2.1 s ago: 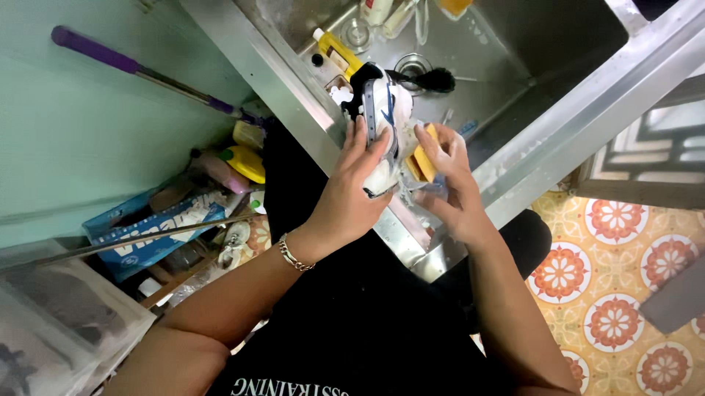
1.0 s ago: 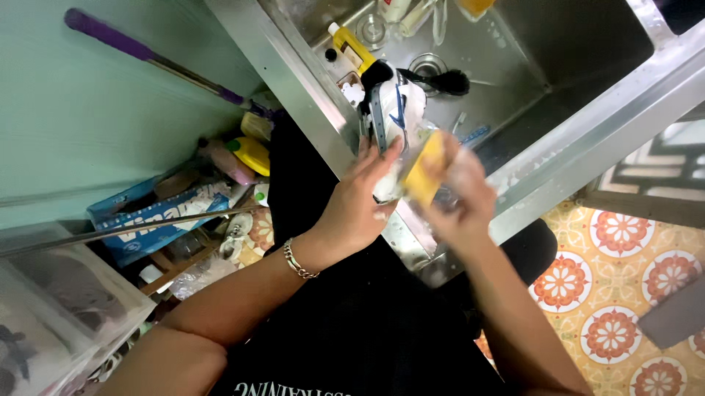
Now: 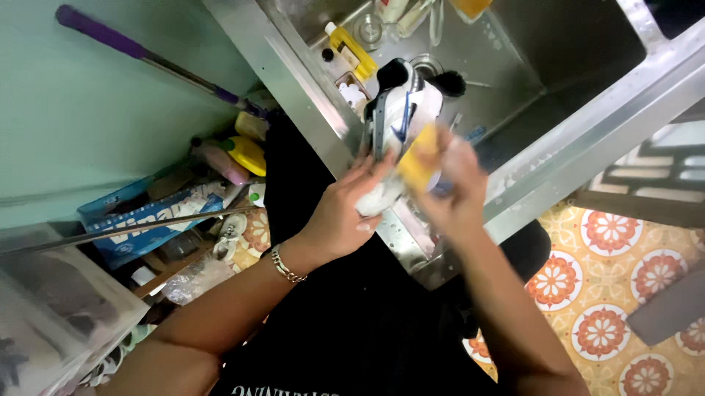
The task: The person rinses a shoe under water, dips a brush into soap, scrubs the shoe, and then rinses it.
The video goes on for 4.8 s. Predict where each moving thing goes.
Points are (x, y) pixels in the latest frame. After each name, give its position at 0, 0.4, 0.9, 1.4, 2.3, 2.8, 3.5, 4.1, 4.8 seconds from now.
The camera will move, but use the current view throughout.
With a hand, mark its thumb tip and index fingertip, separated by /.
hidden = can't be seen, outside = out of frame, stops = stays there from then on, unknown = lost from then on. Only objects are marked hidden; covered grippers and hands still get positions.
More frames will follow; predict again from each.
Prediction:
white sneaker with blue swoosh: (398, 132) (394, 179) (401, 175) (406, 177) (409, 178) (405, 173) (406, 174) (415, 172) (396, 183)
yellow block scrub brush: (421, 157) (471, 143) (458, 154) (478, 147) (481, 147) (465, 163) (442, 168) (425, 196) (446, 174)
left hand: (381, 215)/(396, 153) (370, 234)/(381, 184) (389, 227)/(390, 181) (387, 228)/(389, 181) (386, 226)/(388, 177) (384, 225)/(388, 177) (392, 221)/(399, 173) (397, 228)/(402, 169) (371, 231)/(376, 191)
right hand: (406, 181)/(418, 154) (450, 164)/(471, 134) (435, 174)/(453, 151) (449, 168)/(468, 151) (454, 162)/(472, 142) (444, 184)/(461, 162) (428, 184)/(445, 159) (412, 215)/(426, 186) (427, 195)/(443, 172)

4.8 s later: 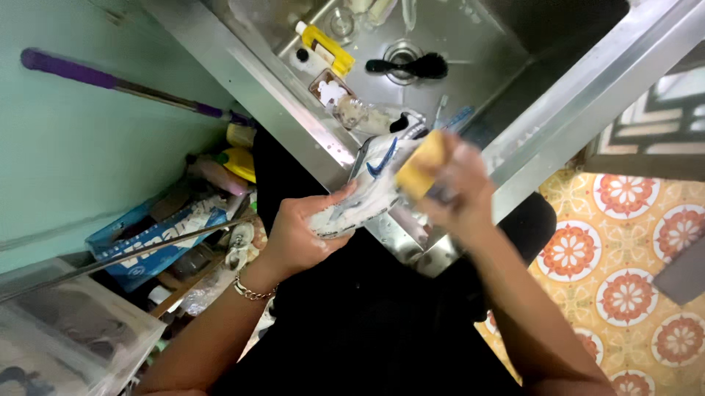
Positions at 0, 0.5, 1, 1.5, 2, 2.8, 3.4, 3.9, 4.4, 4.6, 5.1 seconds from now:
white sneaker with blue swoosh: (372, 181) (371, 186) (361, 181) (357, 175) (377, 181) (427, 173) (415, 159) (409, 172) (389, 165) (389, 154) (388, 152)
yellow block scrub brush: (423, 165) (445, 159) (453, 163) (463, 168) (506, 171) (526, 161) (435, 215) (461, 176) (433, 175) (394, 212) (411, 193)
left hand: (354, 233)/(353, 192) (350, 229)/(348, 189) (311, 216)/(323, 173) (411, 213)/(438, 137) (422, 205)/(465, 131) (442, 210)/(485, 143) (455, 206)/(442, 155) (404, 214)/(409, 172) (392, 224)/(360, 168) (385, 238)/(369, 177) (384, 236)/(367, 181)
right hand: (408, 188)/(419, 164) (425, 178)/(438, 157) (457, 169)/(457, 154) (464, 179)/(470, 158) (467, 193)/(495, 177) (503, 177)/(529, 163) (423, 222)/(443, 209) (446, 190)/(466, 174) (412, 196)/(431, 173) (386, 225)/(398, 203) (395, 214)/(410, 192)

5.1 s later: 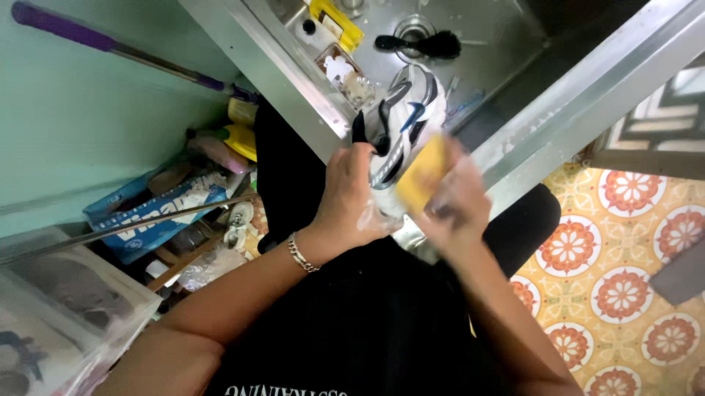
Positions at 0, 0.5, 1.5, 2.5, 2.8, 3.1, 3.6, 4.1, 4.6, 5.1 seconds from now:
white sneaker with blue swoosh: (401, 130) (402, 135) (402, 145) (398, 145) (398, 147) (397, 168) (393, 165) (400, 164) stops
yellow block scrub brush: (422, 174) (442, 149) (477, 109) (440, 134) (449, 134) (530, 116) (481, 148) (488, 159) (458, 175) (522, 140)
left hand: (391, 217)/(377, 158) (386, 215)/(384, 145) (365, 204)/(363, 158) (364, 207)/(364, 158) (367, 209)/(366, 161) (334, 218)/(354, 163) (376, 225)/(397, 142) (368, 206)/(396, 142) stops
right hand: (404, 195)/(421, 173) (413, 180)/(431, 159) (448, 139)/(463, 116) (424, 156)/(437, 134) (431, 154)/(445, 134) (508, 138)/(524, 119) (451, 171)/(477, 149) (456, 178)/(478, 163) (447, 183)/(466, 169) (495, 157)/(519, 139)

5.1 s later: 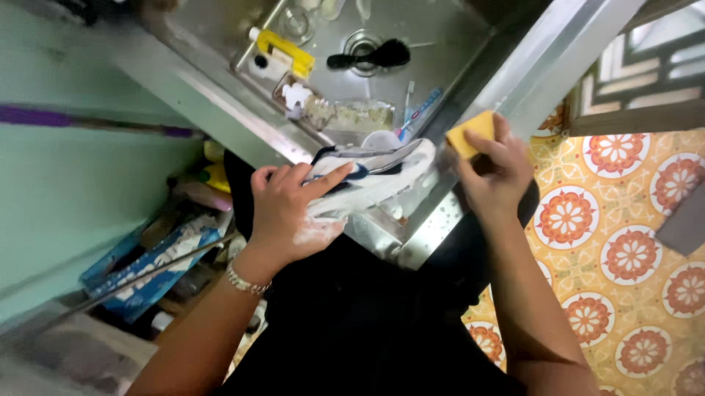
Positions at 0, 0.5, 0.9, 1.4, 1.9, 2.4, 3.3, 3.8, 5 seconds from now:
white sneaker with blue swoosh: (361, 178) (359, 179) (356, 176) (291, 133) (288, 166) (283, 169) (308, 165) (324, 170) (364, 175)
yellow block scrub brush: (470, 134) (363, 202) (384, 193) (443, 74) (419, 69) hidden hidden (422, 116) (382, 163)
left hand: (334, 223)/(349, 166) (338, 226)/(349, 165) (340, 226)/(348, 163) (307, 191)/(295, 148) (261, 176)/(248, 183) (278, 192)/(260, 188) (313, 173)/(317, 168) (339, 177)/(318, 172) (387, 214)/(380, 162)
right hand: (450, 155)/(467, 135) (360, 222)/(366, 198) (376, 213)/(380, 193) (433, 97)/(433, 71) (370, 86)/(372, 74) (415, 86)/(421, 78) (371, 158)/(373, 154) (420, 139)/(421, 90) (375, 185)/(377, 161)

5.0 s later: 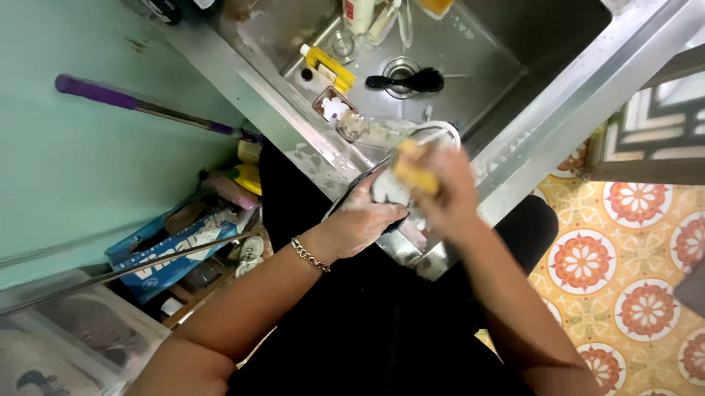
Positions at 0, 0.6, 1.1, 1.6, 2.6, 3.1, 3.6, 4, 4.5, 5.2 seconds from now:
white sneaker with blue swoosh: (394, 178) (401, 171) (400, 173) (407, 165) (409, 159) (405, 162) (414, 159) (406, 169) stops
yellow block scrub brush: (414, 167) (398, 182) (436, 154) (422, 175) (401, 194) (435, 160) (384, 199) (444, 138) (406, 169) (418, 158)
left hand: (413, 217)/(412, 168) (420, 216)/(420, 161) (396, 210)/(405, 185) (375, 148)/(420, 151) (376, 153)/(417, 153) (371, 147)/(415, 141) (377, 147)/(419, 139) (390, 171)/(413, 160) (404, 219)/(412, 193) (406, 209)/(420, 182)
right hand: (405, 187)/(410, 165) (395, 200)/(397, 175) (421, 179)/(424, 159) (411, 192)/(411, 176) (405, 211)/(403, 198) (428, 194)/(418, 184) (393, 207)/(390, 194) (429, 168)/(427, 142) (405, 191)/(401, 171) (411, 179)/(407, 156)

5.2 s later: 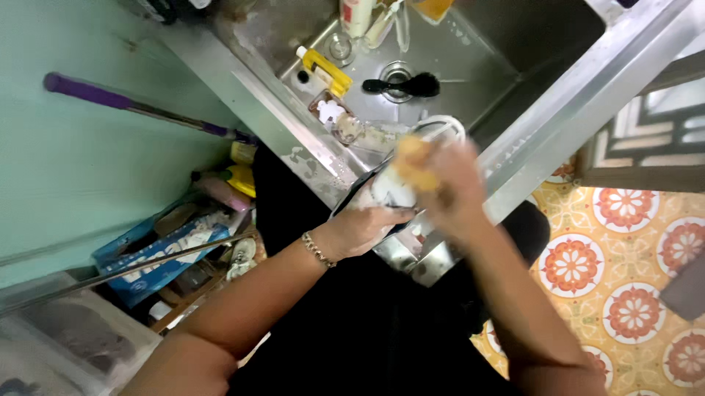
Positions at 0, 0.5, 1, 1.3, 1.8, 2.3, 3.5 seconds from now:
white sneaker with blue swoosh: (399, 176) (397, 175) (402, 171) (399, 172) (409, 159) (348, 148) (350, 166)
yellow block scrub brush: (415, 164) (429, 154) (411, 176) (431, 162) (412, 188) (396, 171) (466, 123)
left hand: (402, 215)/(415, 188) (409, 222)/(412, 183) (399, 220)/(408, 173) (389, 218)/(408, 167) (385, 202)/(407, 152) (287, 134)/(335, 121) (431, 196)/(405, 202)
right hand: (408, 185)/(405, 162) (416, 180)/(413, 163) (408, 193)/(404, 176) (423, 184)/(420, 170) (408, 201)/(411, 184) (404, 180)/(410, 183) (466, 149)/(466, 101)

